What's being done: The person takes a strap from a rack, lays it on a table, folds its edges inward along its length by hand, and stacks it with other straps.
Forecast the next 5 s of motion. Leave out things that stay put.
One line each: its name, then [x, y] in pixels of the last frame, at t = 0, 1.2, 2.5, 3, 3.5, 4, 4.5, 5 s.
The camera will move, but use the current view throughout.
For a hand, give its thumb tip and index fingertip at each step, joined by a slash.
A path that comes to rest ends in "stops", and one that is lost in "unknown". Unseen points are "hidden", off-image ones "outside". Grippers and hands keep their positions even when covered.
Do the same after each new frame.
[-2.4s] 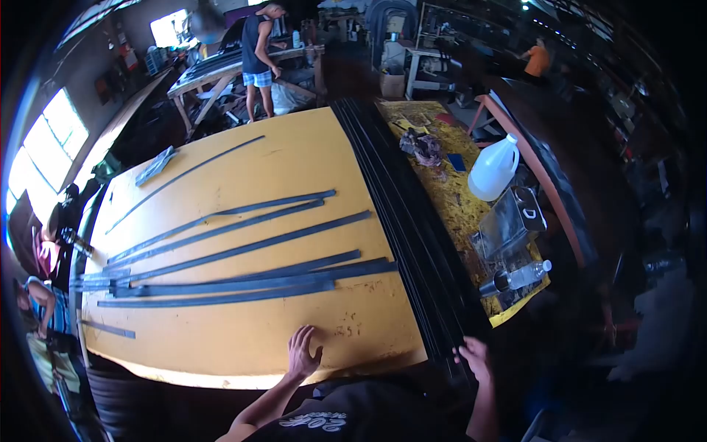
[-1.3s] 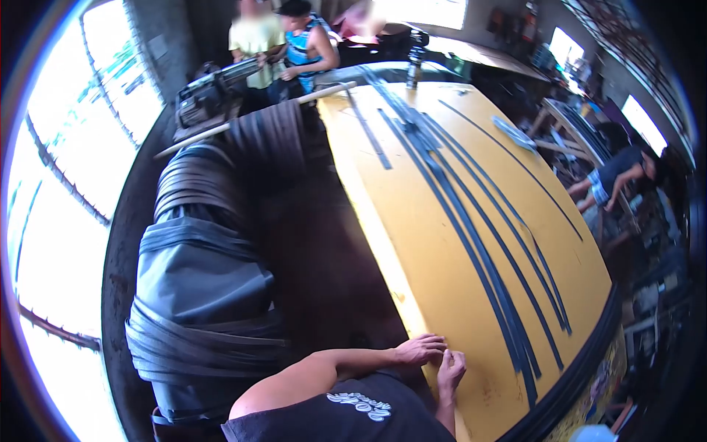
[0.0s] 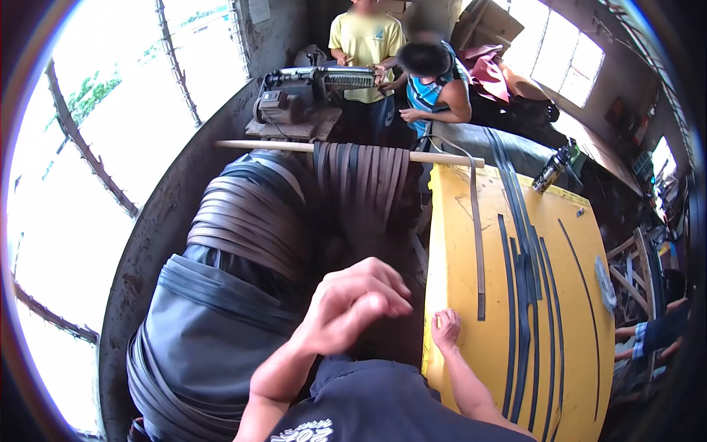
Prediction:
left hand: [385, 295]/[399, 309] [473, 313]/[502, 287] [356, 344]/[339, 343] [368, 330]/[355, 326] [375, 304]/[366, 302] [417, 258]/[414, 268] [457, 353]/[464, 344] [446, 360]/[458, 351]
right hand: [434, 316]/[436, 316] [436, 315]/[438, 316] [433, 316]/[435, 317] [432, 315]/[434, 318] [439, 308]/[440, 313] [487, 381]/[490, 383] [495, 397]/[504, 397] [496, 399]/[504, 399]

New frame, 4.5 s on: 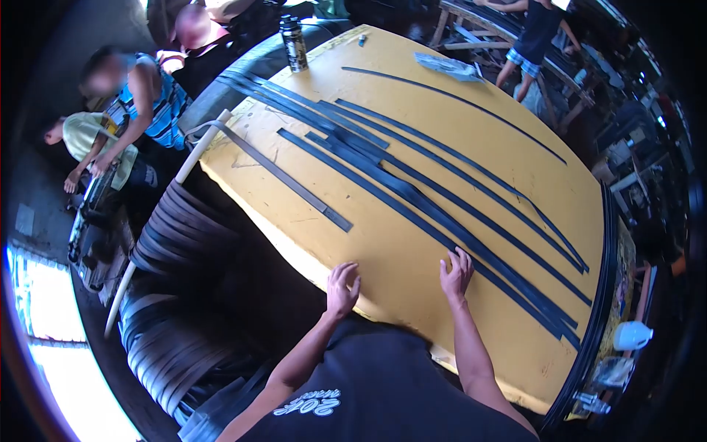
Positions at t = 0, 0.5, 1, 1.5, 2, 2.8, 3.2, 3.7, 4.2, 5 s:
brown leather strap: hidden hidden hidden hidden [133, 350] [155, 323] [198, 326] [340, 314] [345, 304] [339, 290]
left hand: [359, 278]/[356, 266] [361, 288]/[361, 272] [216, 320]/[212, 316] [150, 334]/[148, 332] [133, 317]/[132, 315] [146, 319]/[139, 310] [220, 322]/[201, 297] [310, 325]/[340, 328] [208, 274]/[221, 265] [221, 250]/[216, 214]
right hand: [442, 261]/[450, 252] [446, 260]/[452, 254] [372, 260]/[374, 258] [283, 270]/[284, 268] [254, 281]/[255, 279] [200, 270]/[186, 256] [223, 315]/[198, 310] [304, 364]/[308, 339] [361, 360]/[356, 352] [380, 354]/[387, 339]

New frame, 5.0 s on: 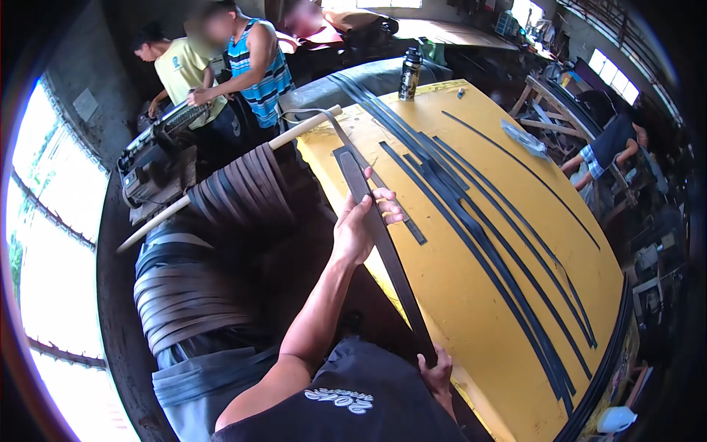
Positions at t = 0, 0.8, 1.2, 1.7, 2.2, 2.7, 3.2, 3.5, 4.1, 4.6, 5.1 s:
brown leather strap: [402, 290] [432, 304] [439, 327] [438, 342] stops
black leather strap: [486, 271] [486, 271] [486, 271] [486, 271] [515, 305] [517, 303] [495, 282] [497, 293] [494, 306] [446, 303] [394, 308]
left hand: [367, 196]/[369, 168] [339, 144]/[347, 139] [385, 233]/[375, 209] [415, 275]/[405, 245] [412, 299]/[409, 270] [416, 299]/[416, 273] [467, 319]/[464, 305] [494, 293]/[492, 300] [414, 182]/[417, 175] [360, 167]/[372, 157] [340, 175]/[327, 166]
right hand: [420, 356]/[431, 344] [527, 428]/[538, 415] [498, 392]/[515, 390] [508, 341]/[518, 339] [511, 327]/[521, 321] [523, 336]/[531, 331] [512, 329]/[518, 321] [517, 339]/[519, 336] outside/[543, 440] outside outside

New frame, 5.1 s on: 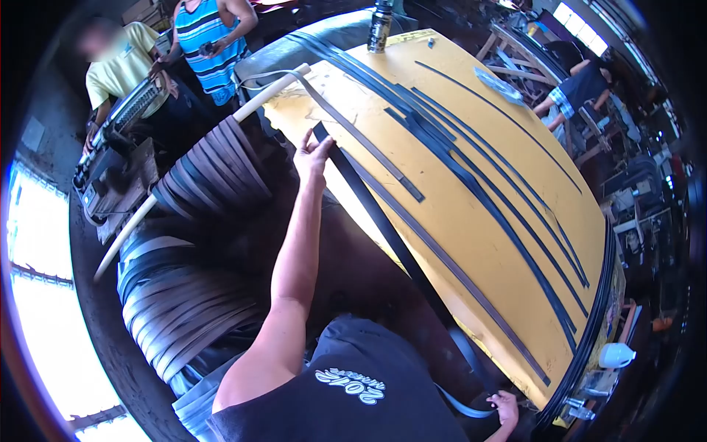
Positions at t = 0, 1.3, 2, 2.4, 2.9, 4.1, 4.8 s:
black leather strap: [420, 278] [439, 309] [470, 317] [403, 300] [407, 292] [412, 235] [457, 278]
left hand: [331, 139]/[311, 130] [257, 73]/[258, 61] [321, 122]/[316, 117] [309, 118]/[314, 114] [308, 133]/[299, 128] [330, 146]/[331, 142] [319, 127]/[314, 129]
right hand: [491, 396]/[489, 394] [520, 395]/[521, 390] [530, 375]/[536, 375] [530, 357]/[538, 359] [502, 330]/[514, 324] [419, 234]/[432, 224] [514, 351]/[525, 357]

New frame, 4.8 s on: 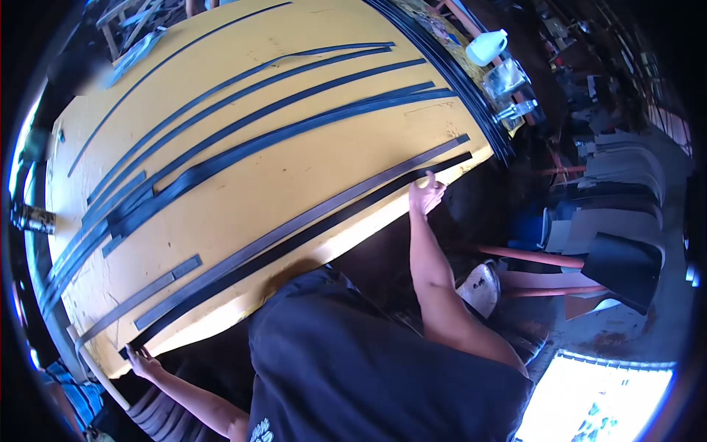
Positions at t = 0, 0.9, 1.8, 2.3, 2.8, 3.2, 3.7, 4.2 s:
black leather strap: [298, 240] [305, 241] [218, 289] [190, 314] [187, 313] [186, 310] stops
left hand: [124, 344]/[126, 344] [140, 339]/[140, 342] [144, 346]/[140, 341] [146, 344]/[136, 333] [143, 334]/[133, 320] [140, 331]/[127, 314] stops
right hand: [414, 179]/[429, 171] [443, 152]/[449, 151] [157, 309]/[154, 300] [156, 329]/[150, 320] [153, 325]/[149, 311] [152, 320]/[148, 308] stops

